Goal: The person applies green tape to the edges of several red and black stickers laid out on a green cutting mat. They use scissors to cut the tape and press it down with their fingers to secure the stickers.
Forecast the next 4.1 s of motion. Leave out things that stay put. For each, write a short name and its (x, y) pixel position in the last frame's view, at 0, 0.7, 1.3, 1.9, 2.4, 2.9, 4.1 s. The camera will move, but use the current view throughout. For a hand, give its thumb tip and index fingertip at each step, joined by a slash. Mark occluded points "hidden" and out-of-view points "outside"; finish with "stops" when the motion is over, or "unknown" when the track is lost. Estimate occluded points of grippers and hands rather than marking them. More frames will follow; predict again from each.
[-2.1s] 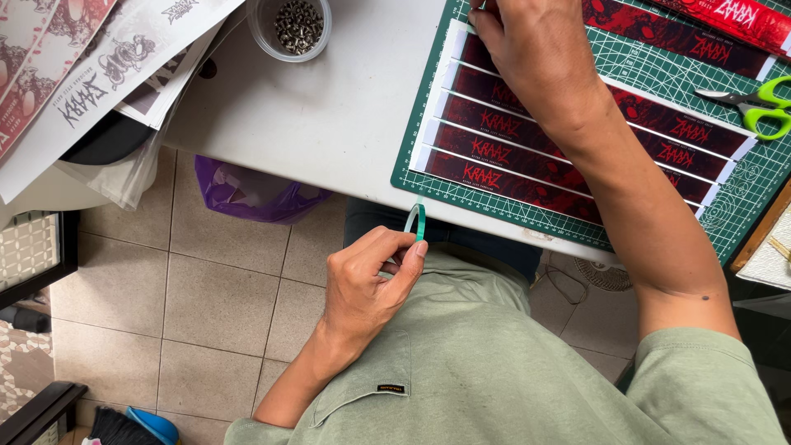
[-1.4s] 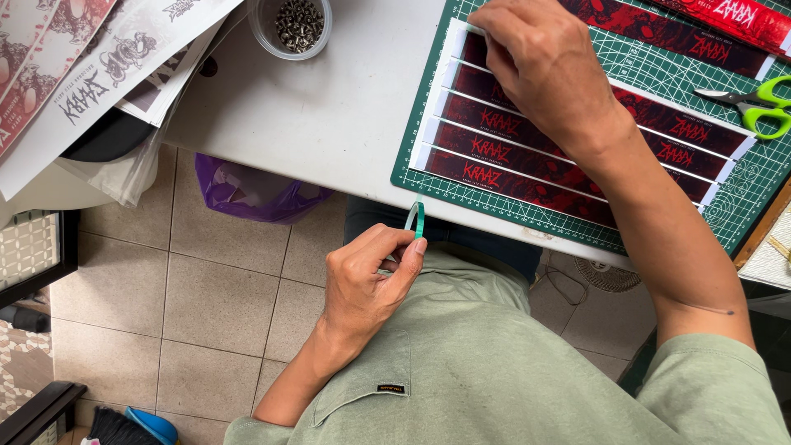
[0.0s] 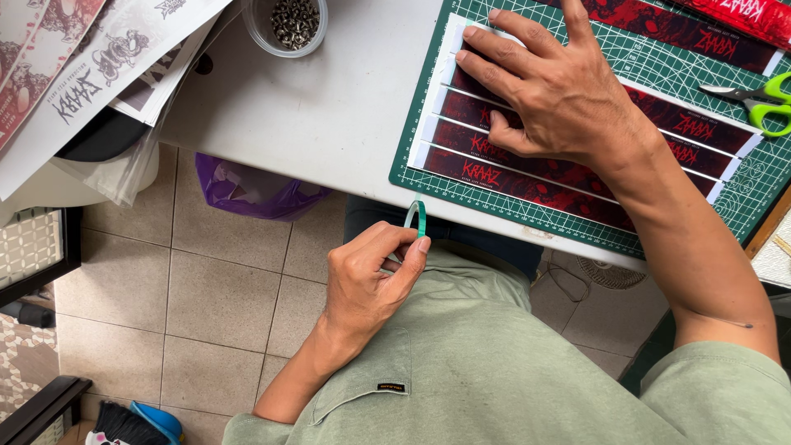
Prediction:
right hand: (492, 112)/(464, 56) (507, 105)/(472, 50) (490, 128)/(459, 69) (487, 142)/(456, 89) (479, 140)/(452, 91) (490, 135)/(456, 84) (478, 166)/(443, 120)

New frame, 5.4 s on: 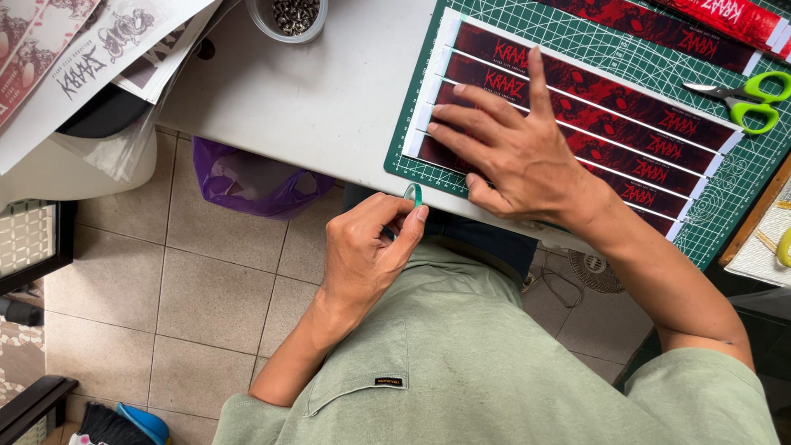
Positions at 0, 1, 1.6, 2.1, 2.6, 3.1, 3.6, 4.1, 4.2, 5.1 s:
green tape roll: (413, 205) (411, 197) (415, 202) (419, 208) (419, 212) (438, 222) (426, 207) (424, 203) stops
left hand: (425, 208)/(419, 212) (421, 201)/(414, 208) (423, 202)/(419, 215) (427, 206)/(424, 216) (427, 204)/(426, 219) (439, 199)/(437, 208) (434, 197)/(430, 210) stops
right hand: (461, 172)/(433, 128) (453, 176)/(432, 129) (450, 180)/(433, 131) (464, 177)/(433, 137) (481, 154)/(438, 124) (775, 180)/(780, 154) (719, 206)/(728, 185) (455, 197)/(444, 139) (453, 198)/(440, 137) (449, 204)/(425, 154)

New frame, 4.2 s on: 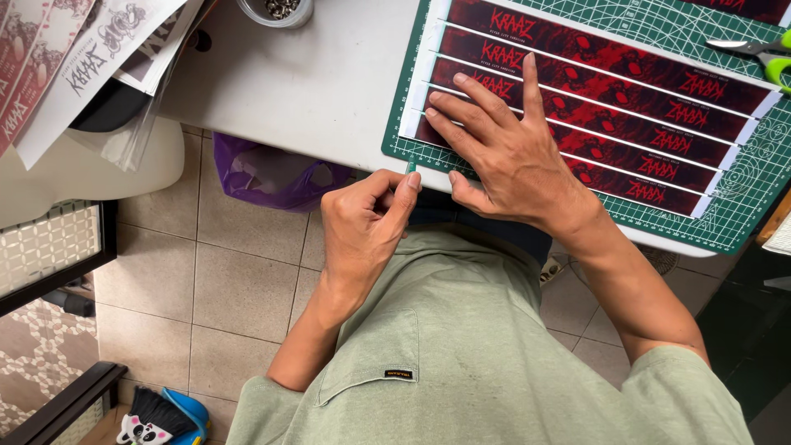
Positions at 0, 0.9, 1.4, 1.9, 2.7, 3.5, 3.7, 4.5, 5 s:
green tape roll: (409, 180) (408, 178) (407, 176) (409, 174) (418, 184) (421, 199) (412, 186) (409, 181) (402, 178)
green-handled scissors: (759, 52) (759, 52) (759, 52) (759, 52) (759, 52) (759, 52) (771, 51) (576, 223) (474, 189)
right hand: (448, 177)/(431, 114) (445, 184)/(418, 133) (447, 190)/(414, 145) (444, 186)/(416, 146) outside outside (775, 86)/(787, 47) (577, 246)/(553, 209) (461, 200)/(457, 207)

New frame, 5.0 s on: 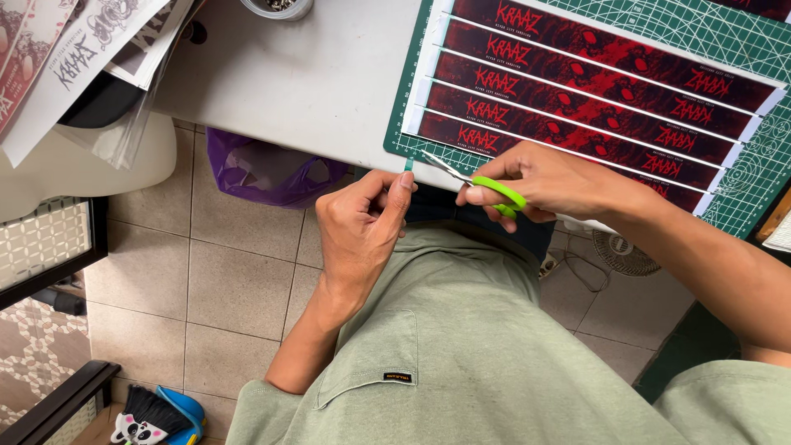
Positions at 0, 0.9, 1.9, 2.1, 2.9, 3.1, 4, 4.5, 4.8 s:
green tape roll: (408, 176) (408, 177) (385, 182) (448, 168) (577, 217) (572, 228) (590, 251) (580, 254) (564, 270)
green-handled scissors: (477, 187) (463, 184) (705, 146) outside outside outside outside stops
left hand: (411, 175)/(415, 187) (411, 177)/(415, 187) (400, 221)/(393, 215) (462, 214)/(452, 207) (576, 261)/(574, 255) (571, 271)/(573, 264) (593, 301)/(587, 290) (589, 301)/(580, 291) (580, 316)/(564, 301)
right hand: (466, 198)/(461, 205) (457, 199)/(449, 201) (702, 162)/(731, 145) outside outside outside (667, 226)/(660, 194) (623, 226)/(616, 217) (674, 152)/(675, 144)

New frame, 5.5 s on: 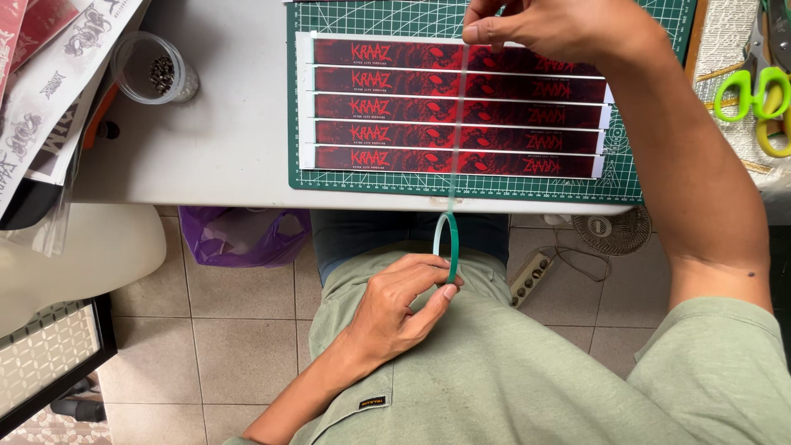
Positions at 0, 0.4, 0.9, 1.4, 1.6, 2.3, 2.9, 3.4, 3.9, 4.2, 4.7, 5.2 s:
green tape roll: (446, 248) (440, 244) (444, 241) (441, 231) (441, 231) (440, 228) (440, 228) (438, 226) stops
left hand: (452, 291)/(454, 282) (445, 270)/(450, 267) (449, 266)/(457, 254) (453, 251)/(458, 238) (452, 251)/(457, 237) (451, 249)/(456, 235) (450, 248)/(454, 235) (446, 244)/(453, 230) stops
right hand: (465, 30)/(469, 31) (467, 36)/(469, 43) (447, 16)/(454, 13) (444, 14)/(449, 14) (443, 14)/(448, 14) (440, 12)/(446, 14) (441, 13)/(449, 19) (439, 13)/(446, 13) (442, 14)/(447, 12) (443, 16)/(450, 15) (446, 18)/(454, 22) (470, 48)/(458, 40)

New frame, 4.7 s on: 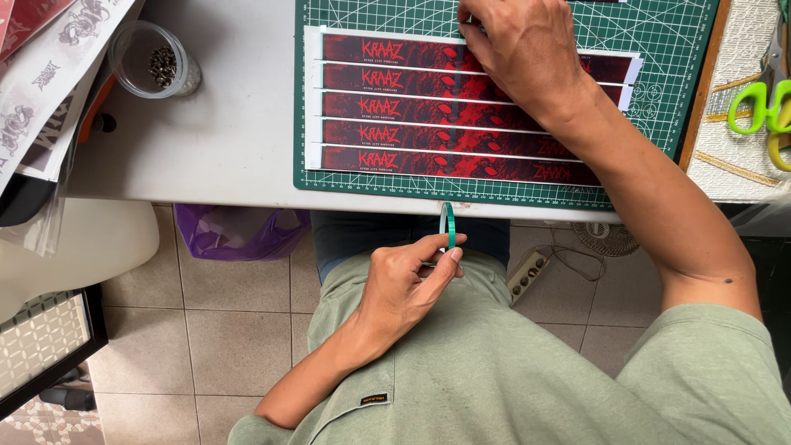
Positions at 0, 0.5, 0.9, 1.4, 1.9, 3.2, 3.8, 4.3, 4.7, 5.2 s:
right hand: (465, 18)/(472, 23) (488, 51)/(476, 42) (489, 64)/(474, 50) (493, 69)/(475, 52) (494, 97)/(465, 69) (488, 101)/(464, 73) (509, 87)/(472, 68) (495, 120)/(463, 98) (494, 122)/(466, 106) (488, 125)/(458, 104)

